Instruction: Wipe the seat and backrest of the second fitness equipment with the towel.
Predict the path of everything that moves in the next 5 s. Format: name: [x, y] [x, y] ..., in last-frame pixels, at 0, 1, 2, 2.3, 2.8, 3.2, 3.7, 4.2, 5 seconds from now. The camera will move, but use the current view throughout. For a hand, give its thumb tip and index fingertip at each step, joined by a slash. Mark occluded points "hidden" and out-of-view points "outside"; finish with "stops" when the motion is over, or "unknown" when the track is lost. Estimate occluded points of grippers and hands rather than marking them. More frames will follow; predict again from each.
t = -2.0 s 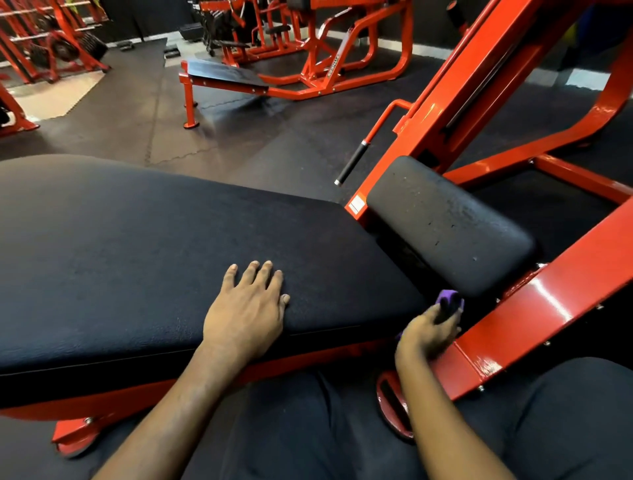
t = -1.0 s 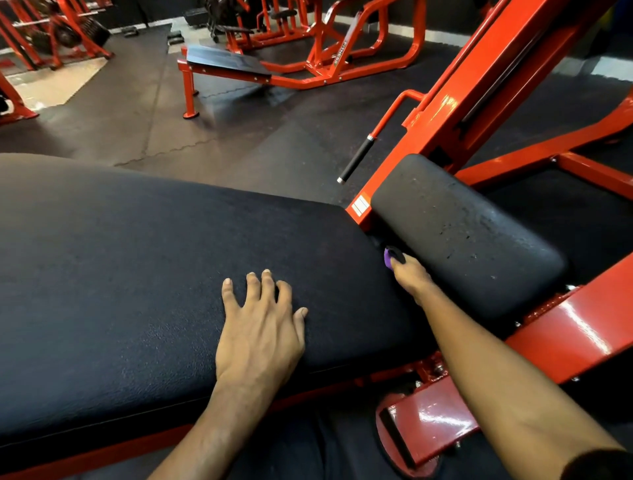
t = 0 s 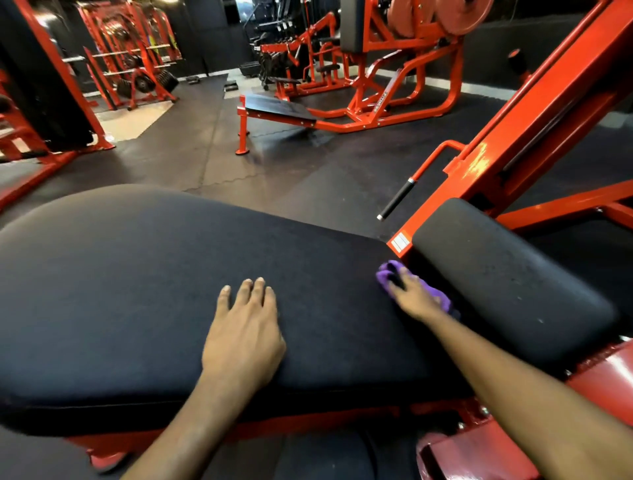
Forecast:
purple and black towel: [410, 284] [337, 278] [196, 261] [252, 218] [136, 301] [116, 292] [113, 207] [173, 341] [493, 337]
left hand: [269, 306]/[267, 277] [165, 317]/[171, 299] [23, 321]/[34, 290] [10, 317]/outside outside outside outside outside [442, 304]/[443, 273]
right hand: [386, 278]/[398, 271] [298, 299]/[298, 267] [199, 299]/[163, 271] [225, 219]/[237, 212] [150, 351]/[95, 335] [55, 346]/[10, 300] [69, 203]/[67, 186] [194, 402]/[106, 388] [521, 271]/[520, 260]

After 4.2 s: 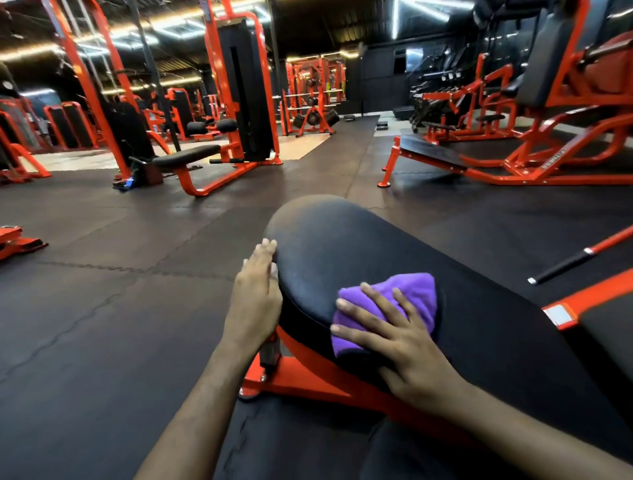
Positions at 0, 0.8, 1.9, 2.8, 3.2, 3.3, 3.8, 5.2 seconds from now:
purple and black towel: [388, 311] outside outside outside outside outside outside outside
left hand: [271, 267]/[277, 240] outside outside outside outside outside outside outside
right hand: [388, 361]/[345, 323] outside outside outside outside outside outside outside

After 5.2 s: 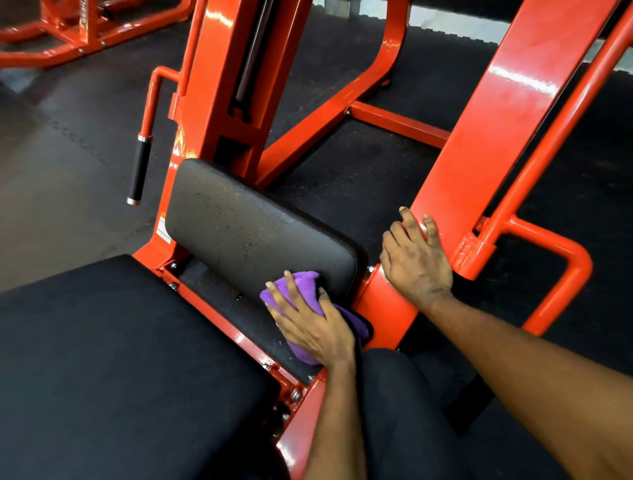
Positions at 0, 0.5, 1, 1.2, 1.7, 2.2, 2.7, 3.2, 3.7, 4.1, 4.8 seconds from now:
purple and black towel: [307, 312] [303, 301] [299, 290] [310, 271] [312, 276] [288, 253] [301, 245] [250, 226] [297, 273] [237, 266] [224, 232]

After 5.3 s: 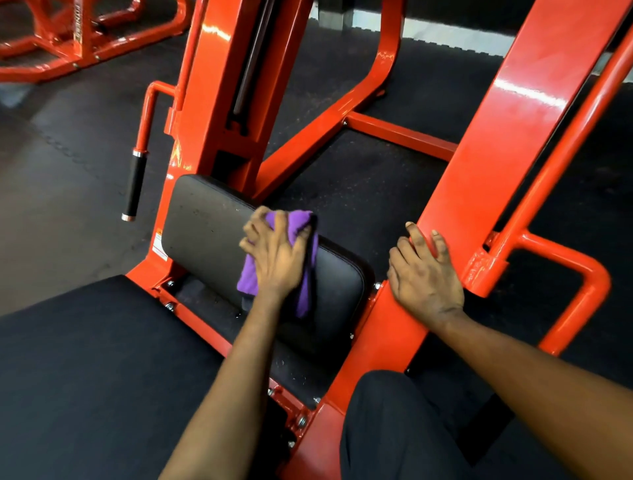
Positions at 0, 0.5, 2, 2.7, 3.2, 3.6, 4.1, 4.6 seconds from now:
purple and black towel: [282, 257] [248, 250] [229, 314] [211, 253] [174, 238] [212, 248] [179, 189] [205, 233]
left hand: [306, 227]/[289, 223] [253, 222]/[232, 222] [198, 289]/[171, 268] [227, 243]/[187, 237] [183, 231]/[165, 235] [227, 239]/[197, 230] [181, 174]/[172, 178] [222, 232]/[192, 220]
right hand: [396, 262]/[402, 253] [394, 262]/[401, 253] [272, 287]/[277, 267] [262, 225]/[256, 198] [261, 225]/[257, 197] [263, 226]/[260, 199] stops

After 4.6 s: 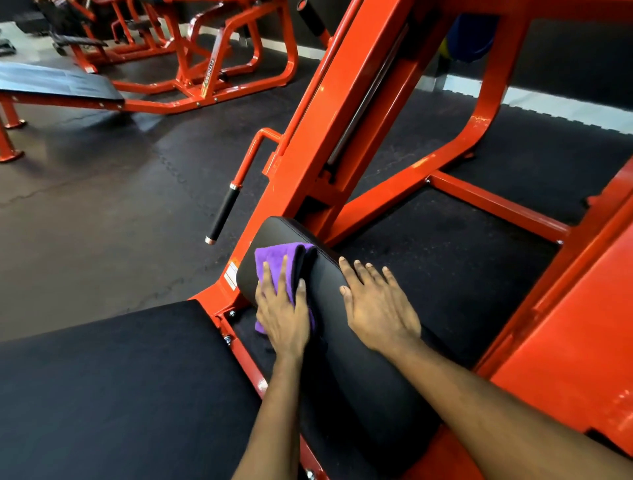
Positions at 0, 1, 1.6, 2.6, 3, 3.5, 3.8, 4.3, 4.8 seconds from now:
purple and black towel: [284, 279] [250, 285] [288, 235] [285, 295] [268, 232] [303, 292] [262, 252] [248, 296] [305, 319]
left hand: [301, 282]/[274, 263] [251, 285]/[236, 282] [310, 238]/[301, 217] [306, 299]/[284, 274] [289, 225]/[272, 211] [328, 297]/[309, 266] [278, 251]/[251, 239] [259, 301]/[246, 297] [328, 333]/[310, 299]
right hand: [346, 287]/[347, 259] [347, 287]/[348, 258] [347, 288]/[349, 259] [348, 288]/[350, 259] [347, 287]/[349, 259] [349, 287]/[360, 266] [349, 286]/[360, 264] [348, 286]/[361, 264] [369, 277]/[367, 261]

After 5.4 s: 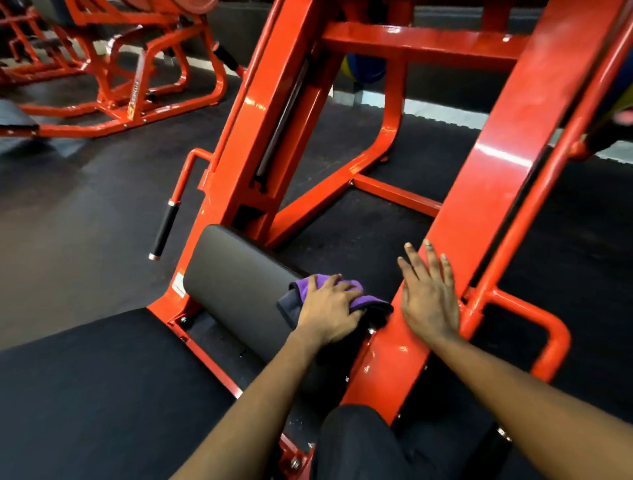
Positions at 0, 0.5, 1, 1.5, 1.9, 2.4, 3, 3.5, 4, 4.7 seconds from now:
purple and black towel: [331, 297] [305, 280] [314, 284] [334, 303] [285, 266] [314, 289] [247, 242] [249, 245] [248, 240] [212, 224]
left hand: [363, 308]/[359, 292] [332, 279]/[327, 275] [333, 283]/[330, 275] [360, 312]/[357, 296] [300, 264]/[297, 265] [331, 294]/[330, 279] [257, 241]/[255, 243] [269, 249]/[270, 240] [257, 241]/[260, 239] [229, 224]/[235, 219]
right hand: [410, 284]/[406, 260] [412, 282]/[408, 266] [413, 282]/[409, 269] [411, 282]/[407, 270] [413, 282]/[408, 272] [412, 282]/[408, 273] [307, 261]/[315, 270] [297, 260]/[309, 279] [294, 259]/[308, 274] [261, 246]/[279, 260]

